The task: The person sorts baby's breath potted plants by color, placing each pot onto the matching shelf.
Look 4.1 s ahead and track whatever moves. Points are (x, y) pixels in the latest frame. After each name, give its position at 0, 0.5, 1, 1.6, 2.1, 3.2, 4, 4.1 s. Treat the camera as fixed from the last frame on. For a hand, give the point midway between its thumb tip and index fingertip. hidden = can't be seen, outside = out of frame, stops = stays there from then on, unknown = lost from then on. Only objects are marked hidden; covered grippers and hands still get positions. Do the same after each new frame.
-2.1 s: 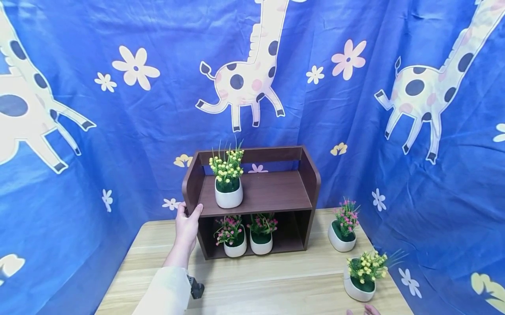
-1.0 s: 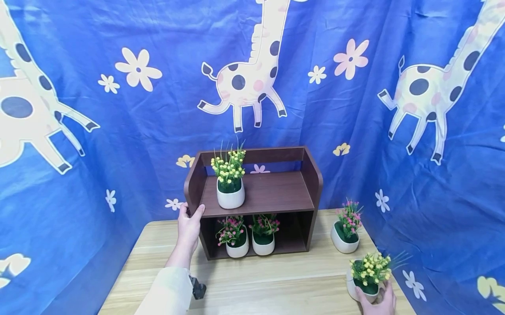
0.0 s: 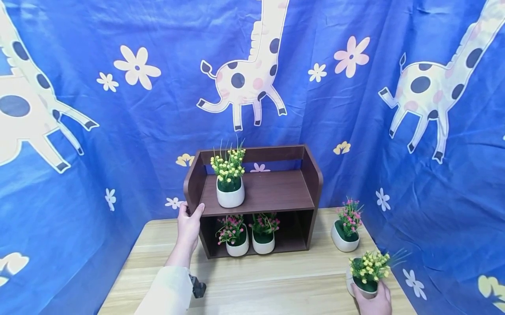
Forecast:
yellow flower plant in white pot: (365, 278) (364, 280) (362, 280) (358, 285) (351, 287) (318, 267) (305, 235) (303, 230)
right hand: (354, 286) (352, 288) (350, 289) (345, 294) (338, 295) (307, 274) (295, 243) (293, 240)

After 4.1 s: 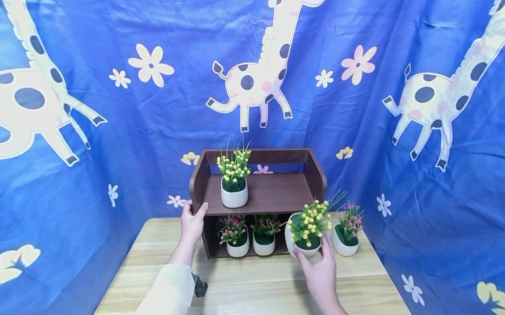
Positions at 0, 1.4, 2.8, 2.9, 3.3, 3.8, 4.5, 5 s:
yellow flower plant in white pot: (306, 232) (295, 197) (287, 178) stops
right hand: (296, 241) (284, 204) (277, 189) (277, 189) (276, 190) (276, 191) (280, 194) (277, 208)

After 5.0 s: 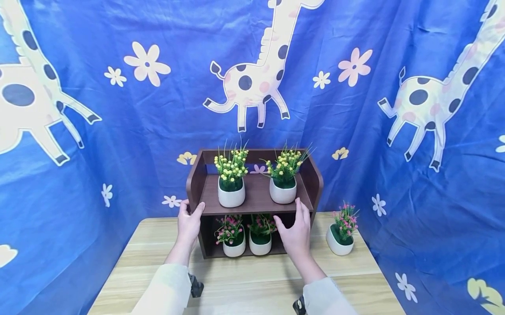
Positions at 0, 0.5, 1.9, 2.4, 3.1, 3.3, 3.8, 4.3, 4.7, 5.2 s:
right hand: (274, 208) (277, 227) (319, 266) (332, 260) (335, 250) stops

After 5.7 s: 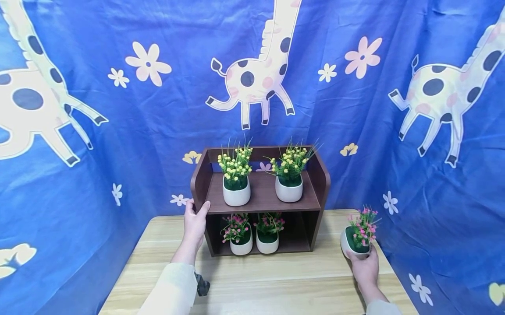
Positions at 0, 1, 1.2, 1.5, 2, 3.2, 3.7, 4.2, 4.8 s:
pink flower plant in white pot: (359, 238) (361, 264) (350, 265) (334, 267) (315, 268) (302, 244) (300, 240) (299, 240) (297, 236)
right hand: (347, 249) (346, 275) (337, 278) (323, 278) (305, 279) (292, 254) (290, 250) (291, 251) (288, 244)

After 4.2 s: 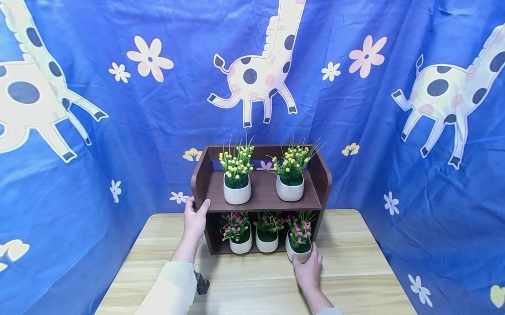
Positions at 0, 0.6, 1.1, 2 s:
right hand: (291, 251) (288, 244) (288, 240) (289, 239)

